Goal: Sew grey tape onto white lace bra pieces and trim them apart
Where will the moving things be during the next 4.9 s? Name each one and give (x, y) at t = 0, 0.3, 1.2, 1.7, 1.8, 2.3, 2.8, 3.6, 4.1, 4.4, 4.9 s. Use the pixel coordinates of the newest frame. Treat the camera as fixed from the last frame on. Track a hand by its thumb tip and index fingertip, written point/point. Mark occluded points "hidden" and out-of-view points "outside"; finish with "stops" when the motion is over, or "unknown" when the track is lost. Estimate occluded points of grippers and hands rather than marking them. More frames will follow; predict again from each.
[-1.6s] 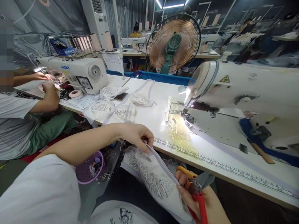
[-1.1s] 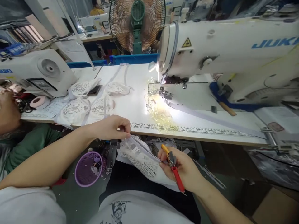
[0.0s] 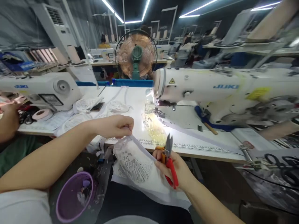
red and orange handled scissors: (168, 161) (158, 131) (163, 140) (161, 149) (162, 150) (166, 154) (169, 157) (158, 138) (159, 143) (158, 136) (173, 132)
white lace bra with grey tape: (136, 167) (128, 139) (134, 141) (136, 143) (138, 143) (139, 150) (140, 153) (143, 163) (140, 163) (135, 157) (130, 156)
left hand: (132, 134)/(129, 134) (132, 102)/(132, 102) (142, 119)/(138, 123) (153, 121)/(146, 127) (153, 120)/(149, 125) (148, 124)/(146, 126) (141, 132)/(144, 121) (147, 144)/(149, 125) (144, 145)/(138, 153) (136, 141)/(134, 150) (123, 140)/(121, 147)
right hand: (155, 162)/(160, 161) (145, 132)/(150, 132) (152, 140)/(157, 142) (157, 149)/(158, 148) (158, 150)/(162, 150) (157, 152)/(161, 153) (157, 155)/(161, 155) (146, 142)/(150, 142) (147, 145)/(150, 144) (151, 141)/(157, 142) (140, 158)/(138, 143)

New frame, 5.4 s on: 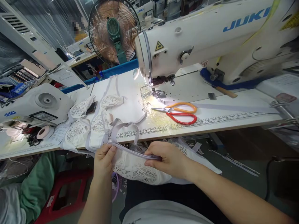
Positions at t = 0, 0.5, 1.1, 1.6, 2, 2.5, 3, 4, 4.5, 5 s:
white lace bra with grey tape: (135, 167) (139, 166) (145, 188) (140, 161) (133, 164) (119, 185) (143, 174) (151, 165) (150, 172) (144, 175)
left hand: (115, 146)/(116, 149) (121, 146)/(121, 149) (128, 154)/(129, 160) (177, 157)/(177, 165) unknown
right hand: (145, 163)/(144, 162) (152, 168)/(146, 162) (158, 174)/(159, 174) (167, 164)/(155, 154) (178, 164)/(171, 160) (161, 188)/(165, 187) (186, 172)/(197, 180) (184, 153)/(187, 148) (190, 155)/(190, 156) (196, 157)/(204, 165)

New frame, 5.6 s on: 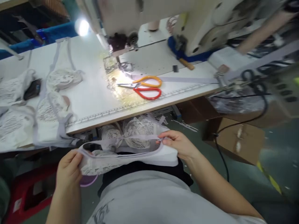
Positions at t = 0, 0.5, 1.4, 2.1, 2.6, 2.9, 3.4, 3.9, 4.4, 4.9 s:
white lace bra with grey tape: (124, 159) (122, 153) (93, 108) (96, 112) (96, 110) (95, 110) (88, 112) (90, 114) (86, 112) (85, 114)
left hand: (86, 151)/(86, 153) (78, 147)/(81, 147) (66, 78)/(65, 81) (88, 99)/(88, 96) (87, 96)/(86, 95) (87, 96)/(89, 97) (80, 92)/(83, 94) (83, 95)/(84, 100) (80, 95)/(82, 101) (77, 94)/(80, 100)
right hand: (163, 141)/(160, 136) (167, 132)/(166, 129) (131, 89)/(129, 91) (131, 91)/(129, 92) (131, 92)/(128, 92) (131, 91)/(127, 88) (94, 95)/(94, 96) (112, 105)/(108, 100) (133, 88)/(131, 87) (132, 102)/(134, 101)

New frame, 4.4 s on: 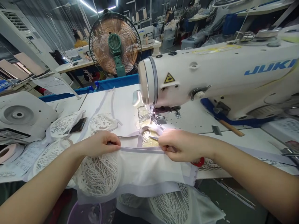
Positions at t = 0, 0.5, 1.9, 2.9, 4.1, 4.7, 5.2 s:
white lace bra with grey tape: (122, 171) (121, 172) (123, 181) (119, 186) (134, 187) (131, 189) (131, 191)
left hand: (119, 148)/(117, 152) (117, 147)/(117, 151) (122, 161)/(119, 168) (115, 161)/(113, 168) (125, 162)/(123, 167) (126, 161)/(124, 166) (127, 171)/(127, 172)
right hand: (173, 152)/(174, 154) (170, 166)/(175, 169) (171, 161)/(173, 153) (176, 178)/(173, 165) (191, 173)/(188, 162) (197, 173)/(194, 165) (181, 169)/(186, 149)

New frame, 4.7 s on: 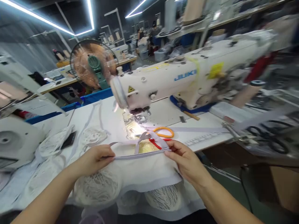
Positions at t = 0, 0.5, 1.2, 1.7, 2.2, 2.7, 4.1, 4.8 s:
white lace bra with grey tape: (121, 176) (122, 180) (118, 186) (113, 196) (107, 210) hidden (111, 182) (115, 174)
left hand: (115, 157)/(115, 162) (117, 164)/(118, 166) (112, 170)/(111, 171) (100, 161)/(104, 164) (89, 175)/(89, 168) unknown
right hand: (165, 151)/(165, 148) (156, 153)/(159, 137) (123, 171)/(122, 175) (127, 175)/(133, 175) (135, 186)/(139, 186) outside (133, 162)/(135, 164) (135, 163)/(134, 166)

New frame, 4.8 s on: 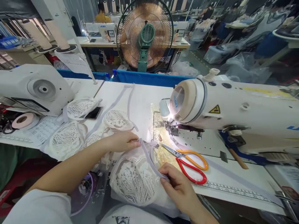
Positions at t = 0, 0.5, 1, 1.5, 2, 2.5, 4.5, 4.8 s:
white lace bra with grey tape: (138, 177) (146, 182) (171, 209) (171, 207) (172, 201) (165, 201) (130, 142) (135, 143)
left hand: (141, 146)/(136, 148) (141, 157)/(138, 158) (159, 187)/(158, 190) (150, 183)/(160, 188) (155, 172)/(155, 173) (165, 167)/(155, 161) (96, 87)/(93, 78) (145, 164)/(153, 148)
right hand: (161, 178)/(159, 180) (173, 193)/(168, 192) (200, 219)/(186, 219) (194, 211)/(190, 209) (192, 206)/(191, 205) (190, 199)/(193, 205) (159, 146)/(161, 153) (167, 166)/(165, 152)

